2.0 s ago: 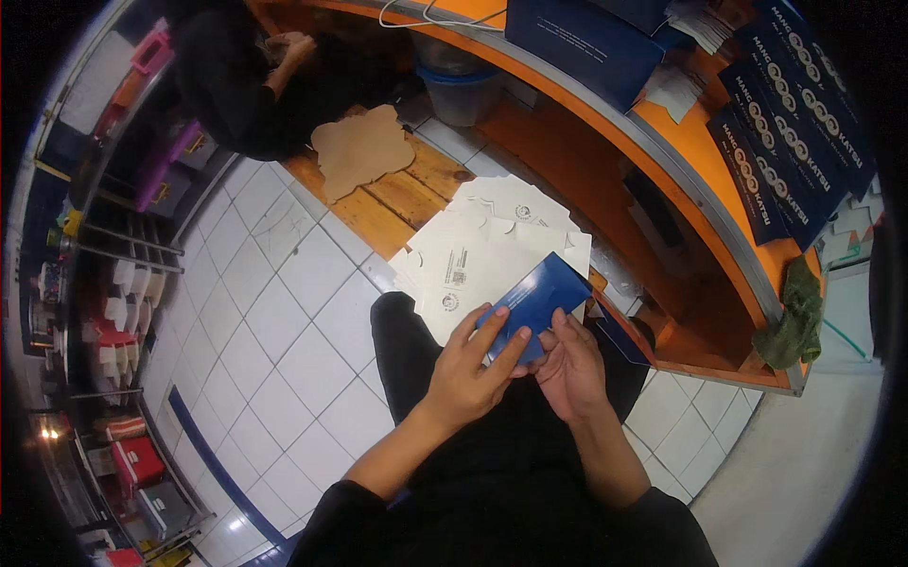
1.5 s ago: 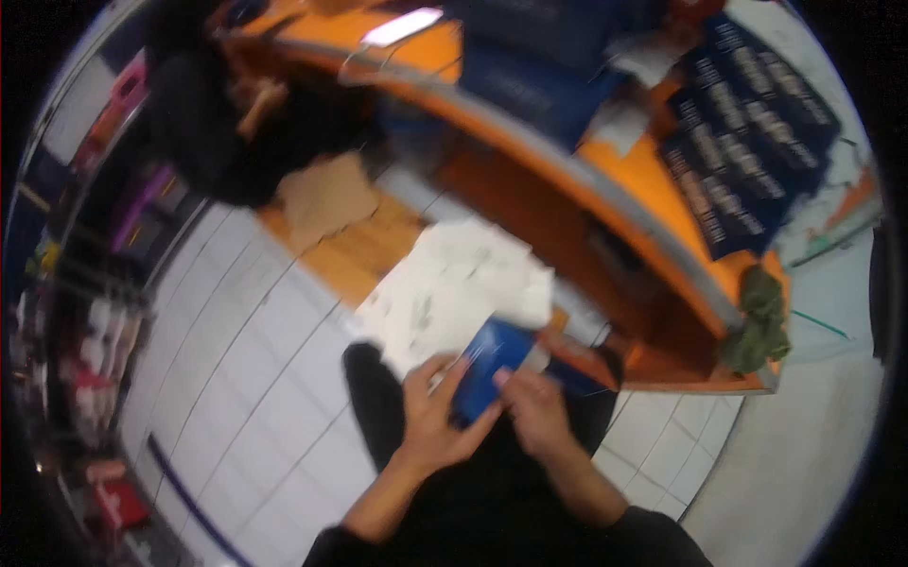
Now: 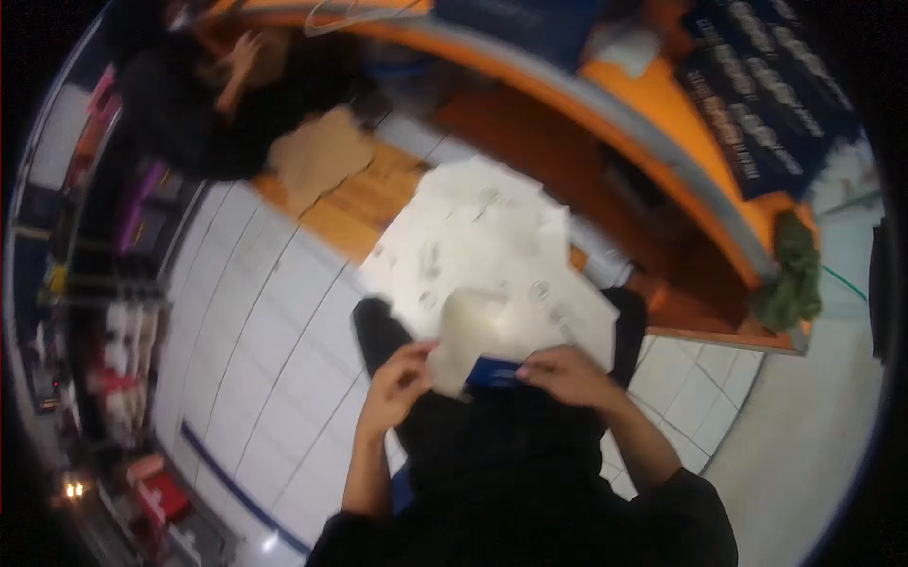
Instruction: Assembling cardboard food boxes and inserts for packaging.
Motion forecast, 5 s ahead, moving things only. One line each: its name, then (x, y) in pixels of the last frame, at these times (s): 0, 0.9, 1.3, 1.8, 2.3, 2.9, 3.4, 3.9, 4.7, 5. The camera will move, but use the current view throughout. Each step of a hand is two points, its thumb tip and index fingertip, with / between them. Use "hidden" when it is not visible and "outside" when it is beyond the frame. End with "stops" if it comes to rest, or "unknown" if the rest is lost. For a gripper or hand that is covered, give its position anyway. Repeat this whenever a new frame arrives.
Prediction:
blue and white cardboard food box: (490, 340) (503, 338) (501, 336) (491, 304) (426, 300) (482, 345) (478, 332) hidden hidden hidden
blue and white cardboard food box: (447, 262) (447, 262) (447, 262) (447, 262) (447, 262) (447, 262) (447, 262) (447, 262) (447, 262) (474, 288)
left hand: (431, 384)/(428, 378) (465, 386)/(462, 378) (474, 382)/(465, 365) (470, 359)/(462, 354) (472, 362)/(469, 355) (414, 335)/(418, 305) (404, 327)/(417, 304) (454, 335)/(466, 301) (390, 334)/(393, 315) (398, 355)/(402, 343)
right hand: (521, 376)/(524, 377) (503, 388)/(509, 390) (507, 393)/(516, 391) (538, 357)/(543, 356) (530, 342)/(548, 307) (529, 337)/(536, 298) (549, 396)/(519, 391) unknown

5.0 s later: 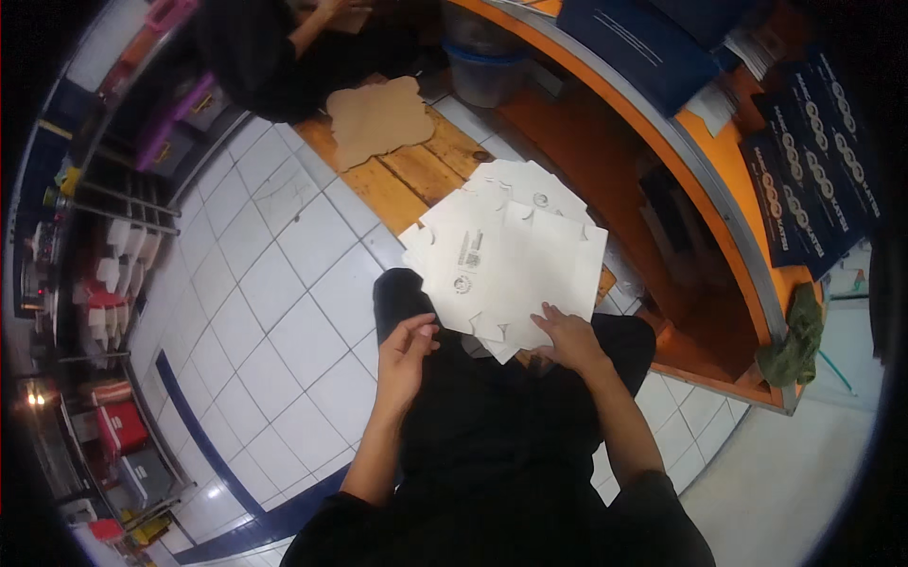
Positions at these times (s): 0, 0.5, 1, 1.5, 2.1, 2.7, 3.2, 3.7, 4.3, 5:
blue and white cardboard food box: (511, 281) (517, 291) (528, 319) (555, 333) (567, 307) (551, 348) (526, 327) (532, 336) (537, 337) (520, 327)
left hand: (431, 326)/(435, 315) (490, 315)/(482, 288) (520, 323)/(518, 301) (524, 354)/(539, 330) (551, 368)/(564, 332) (545, 419)/(529, 286) (479, 346)/(497, 339) (484, 389)/(485, 372) (500, 378)/(493, 370) (479, 335)/(472, 331)
right hand: (538, 346)/(538, 314) (558, 338)/(551, 327) (547, 345)/(539, 331) (551, 342)/(543, 327) (593, 312)/(570, 299) (568, 348)/(550, 338) (525, 412)/(517, 363) (547, 380)/(541, 380) (535, 384)/(539, 386) (582, 365)/(583, 363)

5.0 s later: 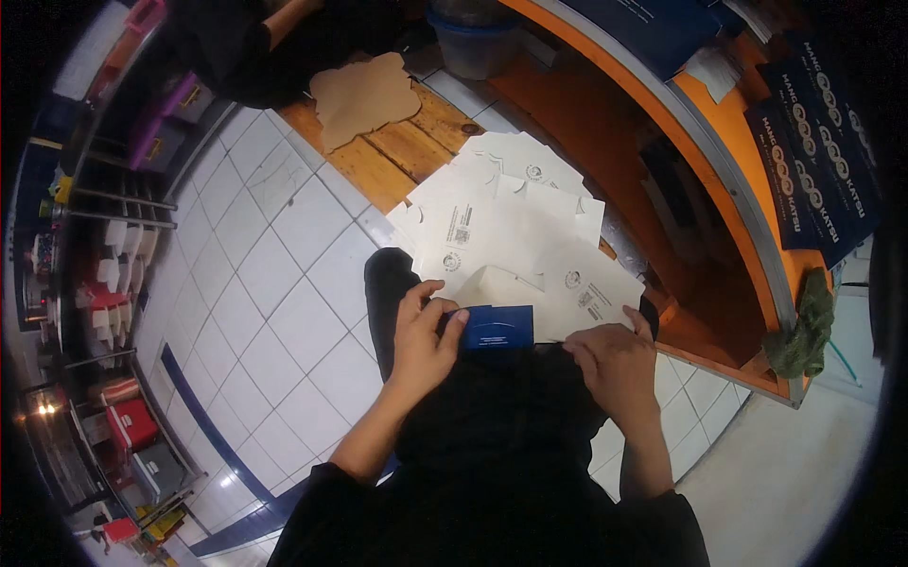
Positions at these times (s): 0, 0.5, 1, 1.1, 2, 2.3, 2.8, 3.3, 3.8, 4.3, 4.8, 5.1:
blue and white cardboard food box: hidden hidden hidden hidden hidden hidden hidden (526, 218) (480, 332) (500, 394) (507, 266) (516, 279)
blue and white cardboard food box: (508, 309) (536, 291) (522, 266) (524, 258) (520, 291) (512, 271) (508, 275) (524, 270) (557, 261) (557, 261) (510, 304) (525, 302)
left hand: (465, 319)/(459, 314) (513, 342)/(510, 338) (500, 331)/(498, 328) (506, 332)/(505, 326) (460, 279)/(461, 257) (473, 287)/(454, 269) (478, 284)/(458, 271) (405, 281)/(418, 248) (403, 319)/(405, 304) (447, 387)/(449, 361) (458, 274)/(456, 260) (452, 283)/(449, 270)
right hand: (574, 348)/(577, 346) (566, 349)/(568, 343) (570, 315)/(593, 281) (572, 308)/(580, 279) (650, 309)/(651, 284) unknown

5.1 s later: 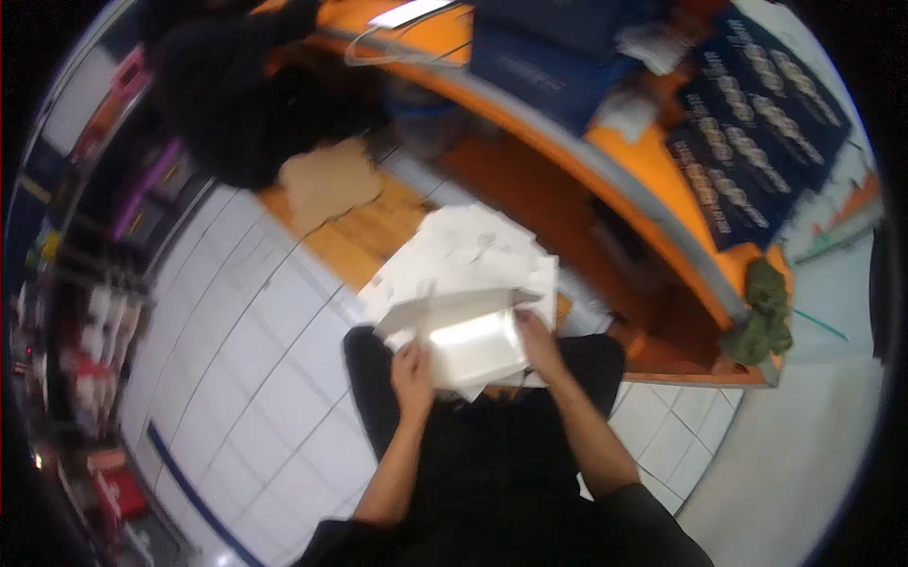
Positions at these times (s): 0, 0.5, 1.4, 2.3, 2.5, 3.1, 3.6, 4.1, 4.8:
blue and white cardboard food box: (471, 344) (449, 352) (467, 350) (442, 394) (446, 388) (460, 371) (424, 322) (436, 316) (436, 316)
blue and white cardboard food box: (471, 357) (455, 359) (476, 357) (476, 396) (491, 391) (531, 370) (575, 337) (511, 340) (518, 347)
left hand: (412, 356)/(407, 344) (394, 353)/(398, 337) (407, 360)/(404, 356) (438, 381)/(444, 377) (433, 369)/(438, 375) (427, 349)/(426, 349) (382, 331)/(372, 334) (496, 364)/(493, 366) (509, 368)/(498, 373)
right hand: (505, 322)/(499, 316) (488, 324)/(485, 317) (506, 327)/(510, 328) (481, 468)/(487, 353) (485, 452)/(501, 348) (505, 441)/(547, 338) (545, 409)/(578, 340) (519, 419)/(533, 355) (515, 402)/(556, 350)

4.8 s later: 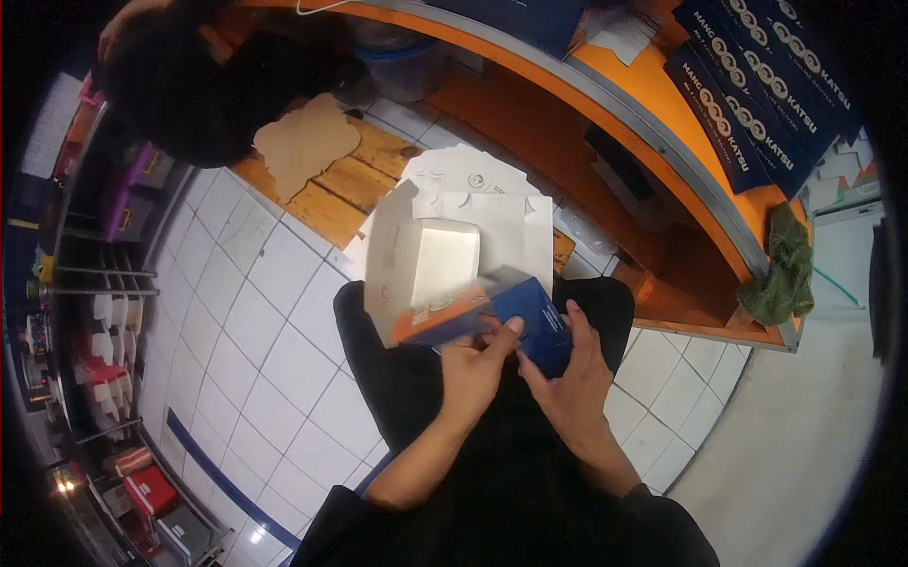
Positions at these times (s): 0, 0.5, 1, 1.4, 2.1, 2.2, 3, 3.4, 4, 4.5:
blue and white cardboard food box: (433, 258) (433, 258) (433, 258) (461, 287) (452, 314) (456, 315) (471, 317) (467, 316) (468, 305) (455, 313)
blue and white cardboard food box: (511, 319) (478, 326) (563, 337) (556, 368) (470, 286) (465, 289) (473, 304) (469, 303) (465, 281) (452, 282)
left hand: (518, 321)/(505, 326) (518, 337)/(502, 336) (466, 332)/(446, 327) (418, 290)/(410, 271) (422, 299)/(419, 292) (422, 300)/(416, 292) (421, 308)/(415, 297) (410, 307)/(414, 288) (432, 297)/(424, 294) (413, 311)/(422, 311)
right hand: (525, 358)/(571, 301) (516, 367)/(556, 309) (616, 348)/(626, 309) (617, 346)/(612, 324) (520, 269)/(524, 253) (517, 267)/(519, 253) (522, 263)/(515, 265) (523, 270)/(528, 275) (504, 296)/(516, 287) (490, 318)/(516, 280)

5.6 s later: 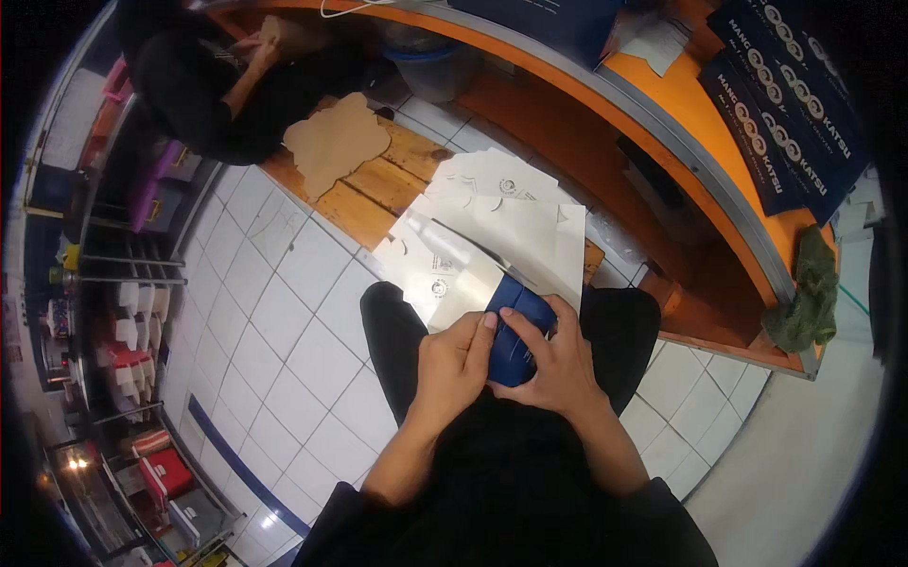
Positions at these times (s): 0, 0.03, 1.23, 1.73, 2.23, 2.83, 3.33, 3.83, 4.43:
blue and white cardboard food box: (508, 333) (507, 333) (500, 337) (499, 317) (492, 311) (492, 311) (498, 322) (503, 331) (497, 337)
blue and white cardboard food box: (480, 298) (479, 298) (497, 296) (500, 303) (492, 298) (492, 298) (492, 298) (499, 320) (494, 329)
blue and white cardboard food box: hidden hidden hidden hidden hidden (726, 14) (499, 310) (497, 302) (493, 316)
left hand: (491, 315)/(493, 323) (490, 315)/(493, 321) (446, 316)/(450, 291) (456, 310)/(439, 292) (428, 313)/(420, 300) (398, 318)/(405, 295) (444, 317)/(423, 292) (447, 321)/(438, 301) (427, 319)/(435, 306)
right hand: (496, 378)/(506, 309) (497, 378)/(507, 309) (538, 333)/(548, 299) (687, 284)/(696, 263) unknown

